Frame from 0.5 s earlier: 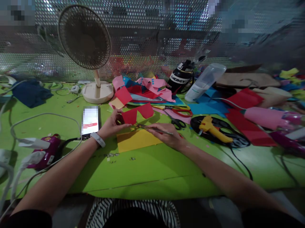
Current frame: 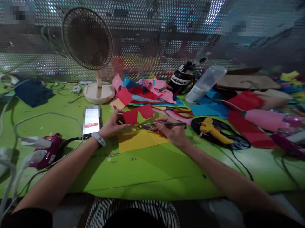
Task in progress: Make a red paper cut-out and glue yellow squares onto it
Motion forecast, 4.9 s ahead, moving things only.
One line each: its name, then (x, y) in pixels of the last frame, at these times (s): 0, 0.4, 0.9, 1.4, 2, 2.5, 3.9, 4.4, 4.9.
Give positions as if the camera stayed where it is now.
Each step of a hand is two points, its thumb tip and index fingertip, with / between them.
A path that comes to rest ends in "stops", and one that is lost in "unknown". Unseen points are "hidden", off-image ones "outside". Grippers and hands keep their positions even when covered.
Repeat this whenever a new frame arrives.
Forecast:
red paper cut-out: (138, 112) (139, 116) (140, 118) (140, 116) (140, 115) (141, 117) (133, 108) (134, 108) (139, 111)
metal tweezers: (164, 125) (153, 113) (153, 114) (154, 116) (154, 117) (154, 116) (153, 126) (156, 124) (154, 122)
left hand: (131, 126)/(125, 116) (132, 128)/(127, 117) (134, 129)/(129, 118) (134, 128)/(127, 118) (134, 129)/(127, 119) (135, 130)/(129, 118) (129, 119)/(122, 111) (130, 120)/(122, 111) (134, 126)/(127, 116)
right hand: (155, 124)/(154, 122) (147, 111)/(148, 110) (146, 112)/(149, 112) (146, 113)/(149, 114) (146, 113)/(149, 114) (148, 113)/(149, 115) (146, 127)/(146, 128) (147, 123)/(149, 125) (149, 120)/(151, 121)

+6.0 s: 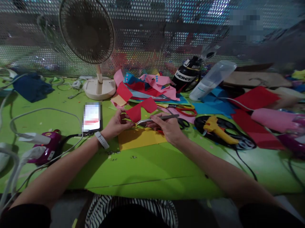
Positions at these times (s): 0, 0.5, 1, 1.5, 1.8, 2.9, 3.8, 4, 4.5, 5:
red paper cut-out: (141, 107) (141, 108) (140, 108) (143, 113) (143, 115) (146, 126) (149, 131) stops
metal tweezers: (157, 118) (158, 118) (161, 118) (161, 118) (162, 119) (164, 119) stops
left hand: (135, 125)/(129, 113) (135, 126)/(128, 114) (134, 121)/(127, 114) (133, 126)/(130, 117) (132, 127)/(130, 117) (135, 131)/(134, 122) (137, 135)/(137, 126) stops
right hand: (150, 117)/(153, 119) (150, 118)/(153, 118) (153, 117)/(156, 115) (155, 116)/(159, 114) (155, 116)/(159, 116) stops

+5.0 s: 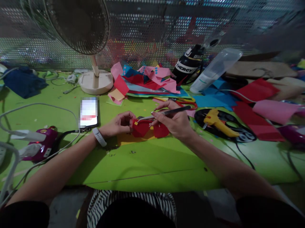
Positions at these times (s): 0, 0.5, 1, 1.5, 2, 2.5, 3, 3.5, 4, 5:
red paper cut-out: (147, 126) (147, 126) (147, 125) (147, 126) (146, 126) (148, 126) (143, 129) (143, 130) (143, 130) (146, 126)
metal tweezers: (163, 113) (164, 114) (165, 114) (166, 113) (162, 114) (162, 117) (157, 123) (156, 124) (155, 125) (160, 122)
left hand: (136, 132)/(135, 122) (136, 131)/(135, 122) (136, 131)/(135, 122) (136, 131)/(134, 121) (135, 132)/(134, 122) (134, 132)/(135, 122) (138, 125)/(136, 123) (137, 126)/(136, 124) (139, 128)/(136, 126) (139, 124)/(137, 110)
right hand: (151, 114)/(158, 111) (152, 113)/(158, 110) (152, 114)/(159, 111) (154, 112)/(161, 109) (151, 114)/(156, 111) (150, 119)/(144, 115) (147, 124)/(141, 122) (147, 125)/(141, 124) (147, 125)/(140, 125) (149, 122)/(143, 119)

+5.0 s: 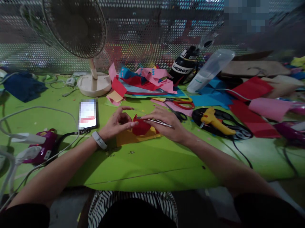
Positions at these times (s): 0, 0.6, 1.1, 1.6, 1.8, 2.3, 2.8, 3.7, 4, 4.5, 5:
red paper cut-out: (144, 126) (137, 114) (136, 107) (137, 108) (137, 108) (136, 108) (135, 104) (138, 104) stops
metal tweezers: (157, 122) (149, 107) (160, 107) (160, 119) stops
yellow hot glue gun: (215, 122) (215, 122) (215, 122) (215, 122) (212, 116) (212, 119) (212, 104) (146, 115) stops
small yellow paper square: hidden (130, 110) (123, 103) (124, 102) (124, 102) (124, 101) (123, 100) (126, 101) stops
left hand: (137, 125)/(135, 111) (129, 116)/(127, 106) (123, 111)/(117, 102) (124, 110)/(118, 101) (123, 109)/(116, 100) (123, 109)/(118, 102) (122, 108)/(119, 108) stops
right hand: (147, 122)/(141, 120) (138, 108)/(134, 108) (156, 108)/(149, 104) (176, 115)/(166, 111) (204, 119)/(203, 111) (210, 125)/(215, 120) (199, 112)/(202, 111) (138, 127)/(141, 124) stops

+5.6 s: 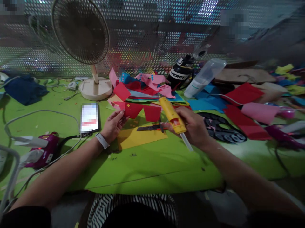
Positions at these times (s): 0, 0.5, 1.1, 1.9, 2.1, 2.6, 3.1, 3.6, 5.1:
red paper cut-out: (142, 109) (140, 107) (137, 106) (135, 104) (134, 103) (135, 104) (136, 104) (136, 104) (139, 113)
metal tweezers: (162, 125) (162, 125) (161, 120) (163, 106) (164, 109) (154, 114) (154, 116) (158, 115) (151, 109)
yellow hot glue gun: (173, 117) (218, 127) (217, 130) stops
small yellow paper square: (128, 105) (126, 103) (124, 102) (121, 102) (120, 101) (121, 102) (122, 102) (122, 103) (130, 108)
left hand: (124, 112)/(121, 112) (122, 110)/(120, 110) (120, 109)/(118, 109) (118, 109)/(117, 109) (117, 109)/(115, 108) (118, 109)/(116, 108) (119, 109)/(117, 109) (120, 110)/(118, 111) (127, 113)/(124, 114)
right hand: (164, 124)/(172, 120) (211, 129)/(218, 129) (166, 132)/(158, 126) (157, 107)/(159, 112) (159, 108)/(158, 111) (150, 117)/(149, 117) (150, 118)/(149, 119) (153, 116)/(152, 117) (146, 111)/(142, 112)

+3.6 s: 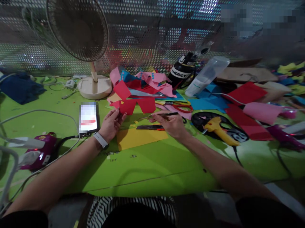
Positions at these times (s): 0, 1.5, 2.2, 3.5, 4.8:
red paper cut-out: (136, 103) (140, 112) (139, 113) (140, 118) (136, 101)
metal tweezers: (160, 116) (153, 109) (153, 110) (148, 106) (155, 118)
small yellow paper square: (122, 102) (130, 107) (130, 108) (131, 114) (120, 102)
small yellow paper square: hidden (131, 112) (130, 113) hidden (123, 106)
left hand: (120, 109)/(117, 110) (127, 113)/(124, 114) (130, 116)/(125, 113) (133, 118)/(127, 112) (124, 112)/(119, 112)
right hand: (154, 116)/(152, 117) (146, 111)/(143, 112) (146, 112)/(142, 113) (142, 114)/(138, 112) (165, 119)/(154, 117)

